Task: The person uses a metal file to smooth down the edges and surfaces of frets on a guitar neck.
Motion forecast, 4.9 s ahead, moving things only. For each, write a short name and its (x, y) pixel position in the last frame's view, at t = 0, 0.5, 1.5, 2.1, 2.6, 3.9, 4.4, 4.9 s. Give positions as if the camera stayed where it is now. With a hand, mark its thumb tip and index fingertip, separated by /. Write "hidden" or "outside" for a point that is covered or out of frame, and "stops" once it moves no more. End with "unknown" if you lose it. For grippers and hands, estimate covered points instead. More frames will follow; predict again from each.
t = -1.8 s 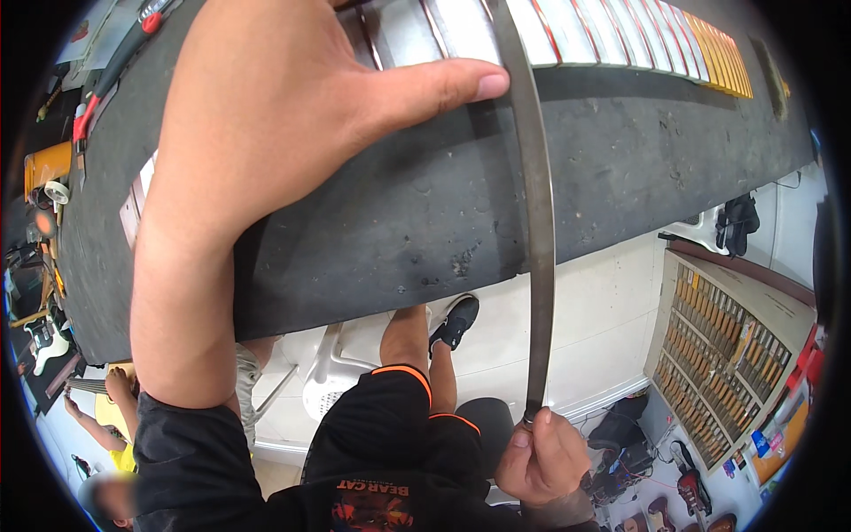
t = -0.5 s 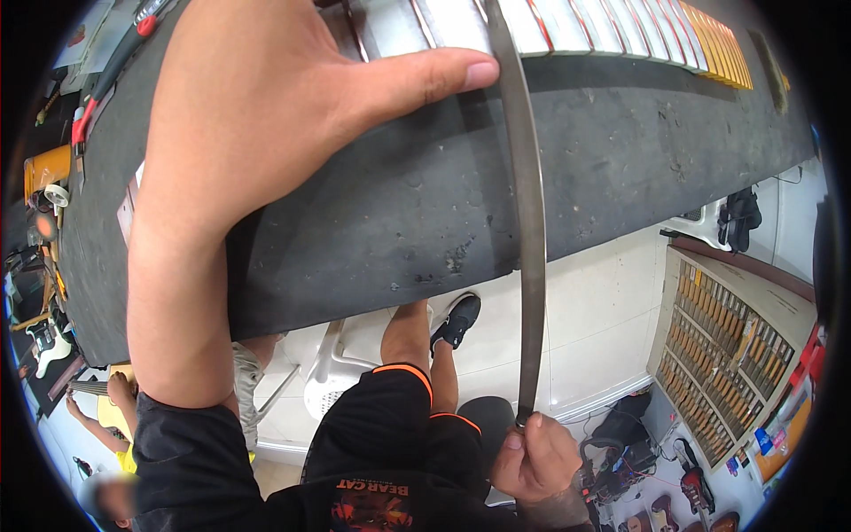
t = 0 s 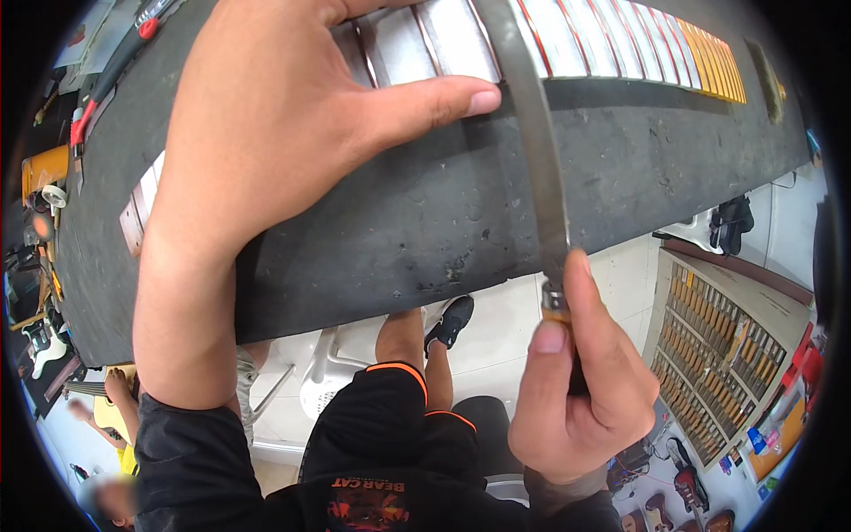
long metal file: (543, 160) (524, 222) (607, 173) (526, 220) (528, 209) (540, 238) (528, 218) (552, 157)
left hand: (503, 120)/outside (506, 121)/(455, 0) (455, 105)/(440, 8) (499, 124)/(442, 1) (507, 120)/outside (519, 124)/outside (511, 125)/outside (511, 118)/outside
right hand: (547, 338)/(576, 265) (515, 434)/(529, 409) (563, 393)/(588, 344) (515, 444)/(530, 418) (514, 438)/(527, 412) (524, 448)/(540, 423) (516, 435)/(529, 409) (548, 340)/(577, 277)

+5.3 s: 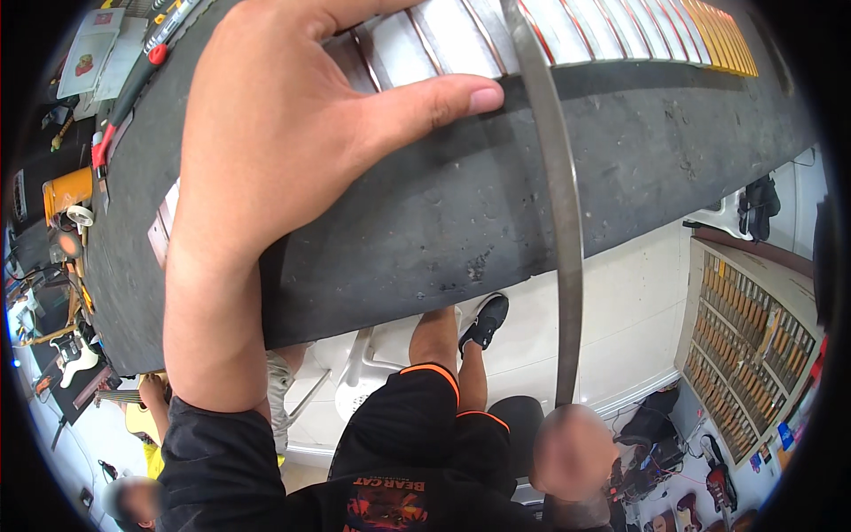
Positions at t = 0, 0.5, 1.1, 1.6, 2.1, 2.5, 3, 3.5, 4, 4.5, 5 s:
long metal file: (565, 206) (542, 214) (631, 180) (577, 223) (577, 234) (552, 140) (565, 205) (602, 176) (568, 223) (566, 189) (574, 202)
guitar neck with taped fretboard: (459, 37) (451, 38) (456, 37) (447, 36) (439, 36) (441, 36) (442, 41) (441, 39) (454, 47) stops
left hand: (512, 115)/(436, 3) (509, 117)/outside (514, 115)/outside (521, 113)/outside (519, 115)/outside (509, 109)/outside (514, 119)/outside (514, 114)/outside (515, 122)/outside (527, 129)/outside (524, 124)/outside
right hand: (552, 432)/(565, 406) (541, 436)/(553, 407) (585, 396)/(609, 350) (562, 447)/(579, 423) (566, 445)/(577, 426) (572, 324)/(583, 255) (555, 423)/(571, 396) (575, 390)/(600, 352) (555, 441)/(570, 421) (562, 382)/(579, 345) (557, 416)/(573, 391)

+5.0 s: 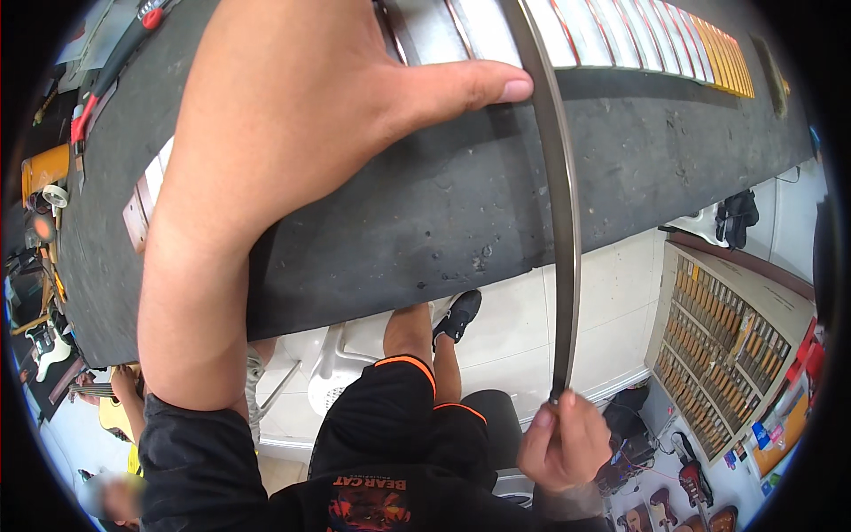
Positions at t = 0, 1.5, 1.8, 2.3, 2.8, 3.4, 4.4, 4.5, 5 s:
long metal file: (564, 199) (796, 124) hidden hidden hidden hidden hidden hidden hidden
guitar neck with taped fretboard: (476, 32) (461, 14) (462, 15) (463, 16) (465, 19) hidden (467, 34) stops
left hand: (542, 118)/outside (470, 73)/outside unknown
right hand: (543, 408)/(562, 383) (777, 124)/(770, 126) stops

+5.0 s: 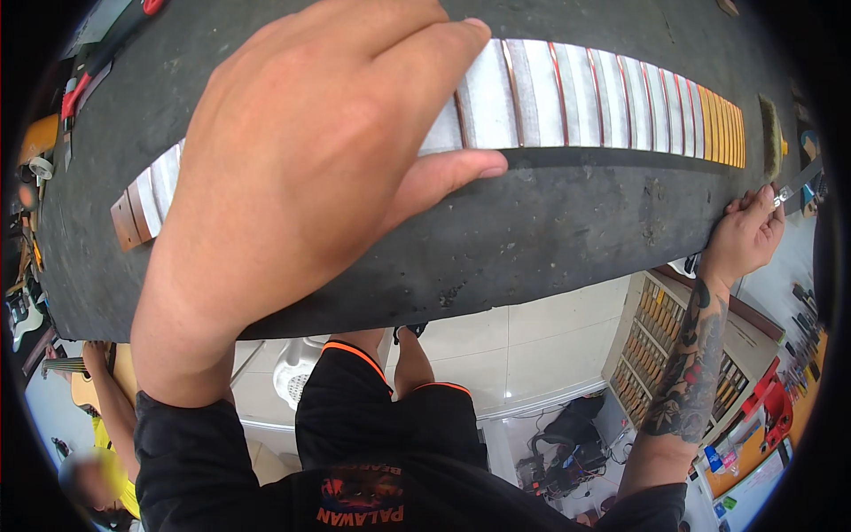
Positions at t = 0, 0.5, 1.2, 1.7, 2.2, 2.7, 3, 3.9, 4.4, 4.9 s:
long metal file: (795, 188) (796, 174) (585, 246) (548, 263) (553, 211) (568, 223) (569, 214) (582, 256) (579, 210) (572, 171)
guitar neck with taped fretboard: (479, 96) (487, 93) (467, 118) (466, 112) (459, 135) (481, 144) (477, 142) (488, 139) (479, 139) (470, 127)
left hand: (461, 162)/(505, 48) (515, 176)/(499, 37) (524, 206)/(508, 74) (499, 177)/(512, 69) (456, 155)/(484, 63) (492, 170)/(523, 71) (489, 176)/(518, 78) (506, 199)/(528, 116) (504, 198)/(513, 113) (507, 186)/(504, 94)
right hand: (767, 189)/(765, 189) (771, 189)/(763, 181) (513, 434)/(549, 406) (500, 450)/(528, 422) (514, 400)/(550, 346) (515, 425)/(543, 388) (521, 407)/(550, 369) (513, 428)/(536, 401) (529, 379)/(560, 334) (556, 304)/(587, 229)

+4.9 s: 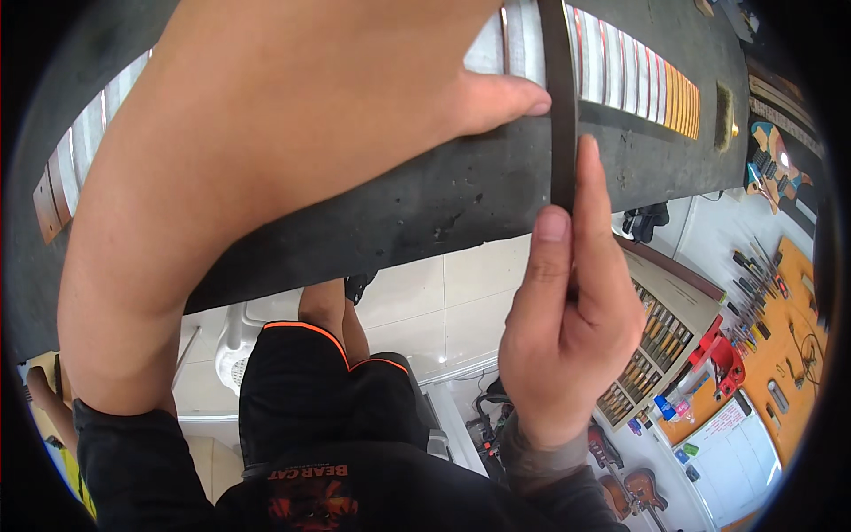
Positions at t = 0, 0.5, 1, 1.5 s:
long metal file: (564, 113) (557, 113) (563, 186) (511, 224)
left hand: (521, 112)/(534, 21) (542, 104)/(542, 6) (542, 110)/(544, 6) (551, 121)/(558, 4)
right hand: (546, 245)/(577, 169) (540, 259)/(577, 186) (510, 373)/(536, 336) (484, 413)/(503, 386)

